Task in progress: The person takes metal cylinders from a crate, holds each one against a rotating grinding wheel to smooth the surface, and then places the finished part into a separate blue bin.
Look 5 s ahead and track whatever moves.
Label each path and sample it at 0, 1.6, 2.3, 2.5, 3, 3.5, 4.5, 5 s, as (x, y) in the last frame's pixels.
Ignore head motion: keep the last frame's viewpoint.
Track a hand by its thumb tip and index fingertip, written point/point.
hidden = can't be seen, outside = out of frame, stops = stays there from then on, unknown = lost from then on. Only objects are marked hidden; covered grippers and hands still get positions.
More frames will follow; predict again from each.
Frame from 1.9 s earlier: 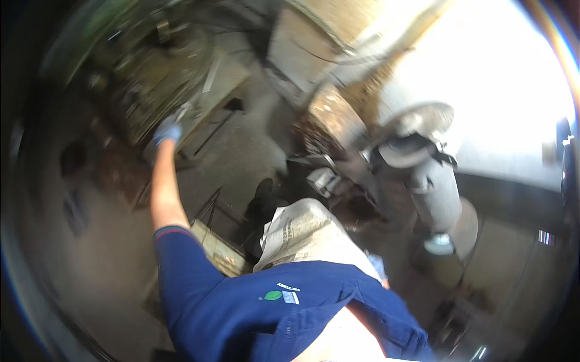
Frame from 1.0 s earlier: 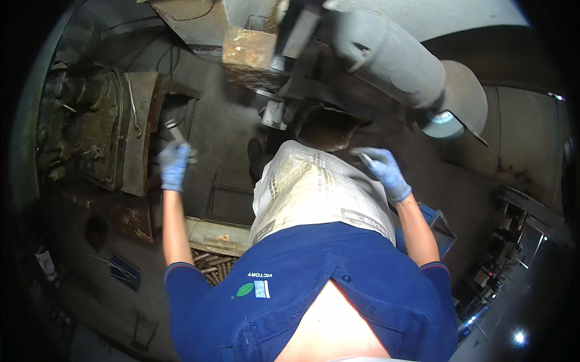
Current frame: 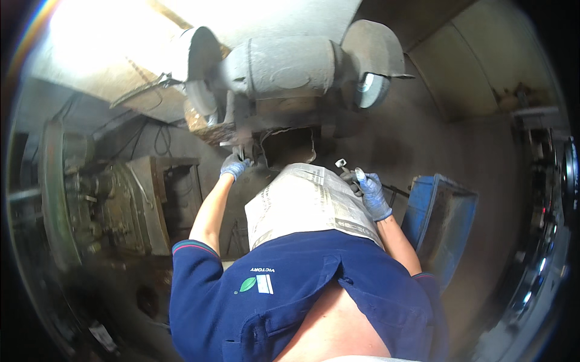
T-shaped metal wheel dressing tool: (346, 172) (338, 174) (361, 142) (368, 131) (368, 120) (367, 120) (372, 121) (366, 119)
left hand: (248, 161)/(240, 157) (321, 184)/(323, 183) (360, 144)/(368, 146) (367, 133)/(375, 137) (365, 122)/(377, 126) (365, 120)/(376, 125) (368, 120)/(378, 125) (363, 122)/(372, 125)
right hand: (358, 170)/(346, 179) (345, 175)/(342, 189) (364, 155)/(357, 162) (369, 144)/(363, 151) (360, 138)/(361, 141) (360, 137)/(360, 139) (362, 137)/(364, 138) (357, 136)/(357, 138)

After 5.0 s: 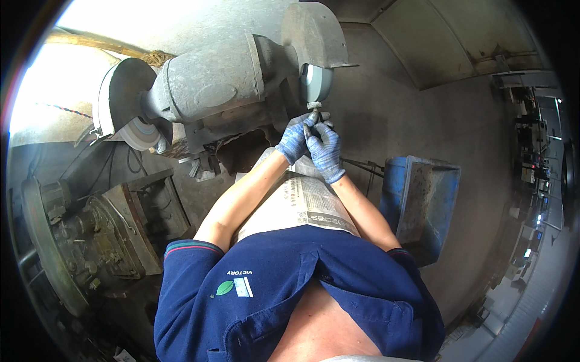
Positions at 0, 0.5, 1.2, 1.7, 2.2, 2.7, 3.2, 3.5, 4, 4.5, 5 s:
T-shaped metal wheel dressing tool: (315, 110) (321, 109) (318, 109) (323, 109) (311, 111) (239, 149) (145, 236) (138, 246) (135, 250) (139, 269) hidden
left hand: (313, 113)/(325, 113) (319, 112)/(331, 115) (318, 111)/(328, 115) (323, 110)/(332, 114) (309, 113)/(320, 116) (235, 154)/(247, 152) (150, 236)/(154, 236) (142, 248)/(143, 246) (139, 251)/(139, 250) (171, 306)/(167, 303) (207, 301)/(201, 302)
right hand: (306, 131)/(308, 133) (311, 128)/(314, 130) (309, 127)/(311, 129) (315, 126)/(315, 128) (303, 129)/(304, 132) (255, 168)/(255, 167) (259, 161)/(263, 165) (273, 158)/(277, 161) (280, 162)/(286, 163) (291, 169)/(298, 173) (295, 176)/(299, 181)

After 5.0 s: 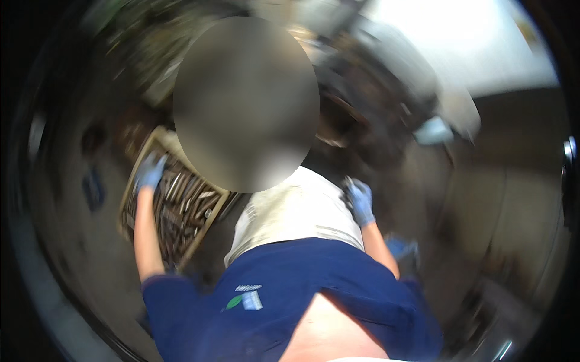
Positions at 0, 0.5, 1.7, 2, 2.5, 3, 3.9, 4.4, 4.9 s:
rusty metal cylinder with holes: hidden hidden (192, 80) (269, 122) (397, 207) (415, 194) (411, 151) (416, 148) (414, 147)
blue plastic bin: (403, 253) (393, 290) (379, 291) (386, 293) (396, 292) stops
left hand: (164, 158)/(155, 153) (155, 140)/(154, 143) (183, 70)/(188, 70) (266, 106)/(269, 107) (394, 187)/(393, 188) (401, 187)/(402, 181) (398, 142)/(399, 140) (403, 142)/(403, 139) (406, 142)/(407, 141)
right hand: (349, 180)/(344, 187) (360, 270)/(369, 274) (352, 283)/(356, 287) (369, 282)/(376, 287) (388, 226)/(394, 219) (417, 210)/(417, 205) (409, 173)/(417, 165) (410, 165)/(422, 158) (411, 167)/(423, 159)

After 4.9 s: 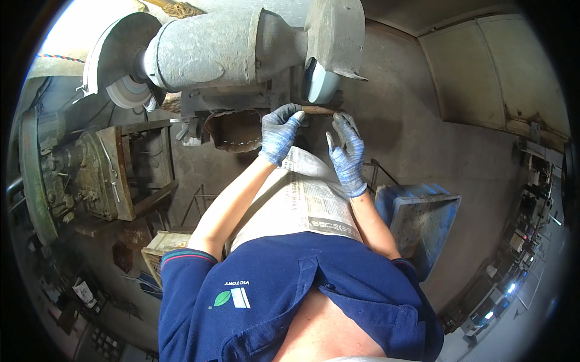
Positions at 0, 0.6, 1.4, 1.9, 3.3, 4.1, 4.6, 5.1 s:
rusty metal cylinder with holes: (316, 110) (313, 107) (307, 106) (311, 105) (314, 109) (296, 103) (306, 123) (311, 119)
left hand: (302, 113)/(304, 109) (299, 108)/(301, 105) (293, 107)/(294, 104) (296, 105)/(298, 104) (297, 110)/(298, 107) (279, 106)/(282, 102) (283, 108)/(285, 116) (289, 113)/(290, 111)
right hand: (329, 136)/(336, 116) (327, 132)/(331, 115) (321, 128)/(323, 116) (325, 126)/(326, 115) (328, 133)/(331, 120) (314, 127)/(315, 112) (309, 162)/(319, 135) (321, 156)/(329, 130)

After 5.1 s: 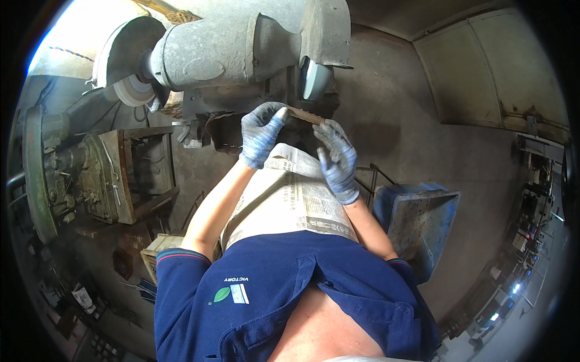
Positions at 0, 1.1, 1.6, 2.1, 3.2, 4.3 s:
rusty metal cylinder with holes: (305, 116) (319, 107) (299, 103) (295, 103) (292, 102) (312, 111)
left hand: (285, 111)/(286, 109) (304, 105)/(307, 104) (286, 103)/(289, 102) (282, 103)/(283, 101) (277, 105)/(280, 102) (295, 111)/(297, 109)
right hand: (317, 150)/(323, 125) (340, 119)/(336, 112) (318, 116)/(316, 110) (316, 116)/(313, 110) (313, 122)/(310, 111) (332, 127)/(328, 117)

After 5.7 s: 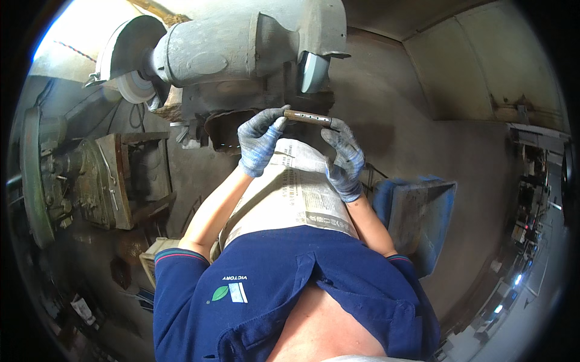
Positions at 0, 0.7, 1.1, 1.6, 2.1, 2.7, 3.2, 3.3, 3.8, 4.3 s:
rusty metal cylinder with holes: (307, 118) (407, 176) hidden hidden hidden hidden hidden hidden hidden hidden
rusty metal cylinder with holes: hidden hidden hidden hidden hidden (232, 191) (299, 189) (300, 185) (302, 166) (292, 152)
left hand: (284, 121)/(287, 111) (277, 148)/(279, 142) (160, 213)/(170, 206) (176, 272)/(168, 271) (172, 264)/(169, 267) (209, 183)/(216, 188) (309, 150)/(316, 165) (317, 145)/(323, 161) (295, 151)/(311, 160) (288, 140)/(299, 147)
right hand: (321, 153)/(325, 132) (407, 205)/(418, 190) (427, 218)/(429, 215) (447, 143)/(445, 136) (398, 127)/(396, 121) (307, 205)/(292, 184) (315, 185)/(309, 177) (316, 182)/(312, 172) (320, 168)/(317, 161) (304, 171)/(302, 159)

